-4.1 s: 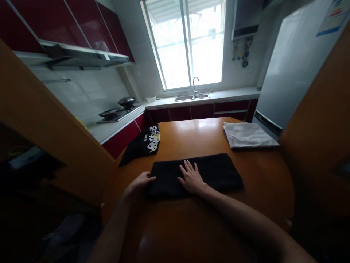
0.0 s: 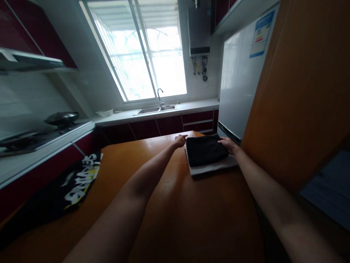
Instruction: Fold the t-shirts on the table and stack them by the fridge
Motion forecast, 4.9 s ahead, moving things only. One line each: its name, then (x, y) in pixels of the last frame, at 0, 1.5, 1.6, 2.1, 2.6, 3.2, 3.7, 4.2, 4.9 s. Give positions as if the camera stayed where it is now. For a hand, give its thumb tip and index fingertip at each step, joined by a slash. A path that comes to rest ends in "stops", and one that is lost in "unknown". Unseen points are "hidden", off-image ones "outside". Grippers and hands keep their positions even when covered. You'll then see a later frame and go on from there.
plain black t-shirt: (206, 150) (209, 155) (210, 155) (210, 152) (215, 153) stops
black t-shirt with white and yellow print: (57, 194) (57, 194) (57, 194) (57, 194) (62, 195) (97, 216) (104, 222) (46, 235) (58, 241)
left hand: (186, 139)/(187, 137) (206, 149)/(202, 141) (206, 149)/(202, 141) (212, 166)/(212, 154) (86, 206)/(88, 197) (124, 233)/(132, 223) (72, 238)/(79, 220) outside outside/(47, 255)

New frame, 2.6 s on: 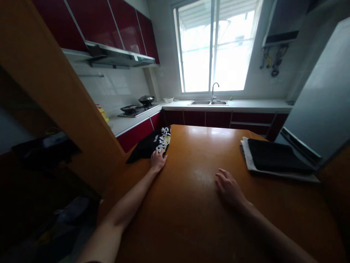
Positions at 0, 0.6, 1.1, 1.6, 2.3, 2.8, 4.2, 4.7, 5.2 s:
black t-shirt with white and yellow print: (151, 145) (169, 165) (168, 171) (143, 162) (151, 168) (202, 201) (202, 206) (205, 168) (202, 128)
left hand: (168, 155)/(169, 151) (195, 180)/(199, 177) (164, 169)/(165, 161) (143, 183)/(146, 177) (152, 182)/(160, 169) (177, 208)/(186, 202) (200, 149)/(201, 142) (168, 123)/(168, 107) (139, 66)/(133, 37)
right hand: (217, 181)/(214, 175) (210, 183)/(207, 179) (179, 190)/(180, 177) (161, 178)/(158, 173) (198, 167)/(191, 165) (251, 181)/(237, 174) (258, 177)/(259, 173) (267, 127)/(270, 122) (316, 13)/outside

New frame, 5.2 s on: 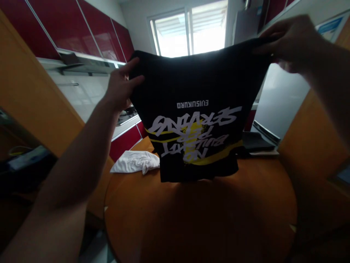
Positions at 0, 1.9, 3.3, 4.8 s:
black t-shirt with white and yellow print: (194, 124) (198, 196) (197, 164) (199, 186)
left hand: (148, 80)/(137, 58) (148, 220)/(163, 203) (183, 166)/(184, 159) (190, 154)/(191, 150)
right hand: (250, 52)/(257, 37) (256, 234)/(243, 228) (213, 167)/(210, 160) (209, 154)/(209, 150)

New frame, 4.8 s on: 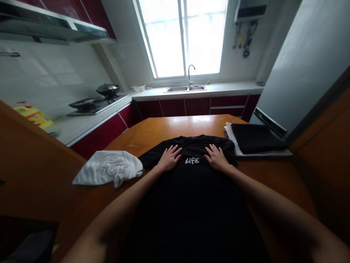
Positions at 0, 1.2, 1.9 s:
black t-shirt with white and yellow print: (192, 197) (186, 198) (186, 192)
left hand: (182, 156)/(182, 149) (183, 157)/(185, 146) (203, 149)/(202, 149)
right hand: (205, 156)/(206, 149) (205, 136)/(203, 135) (219, 163)/(221, 158)

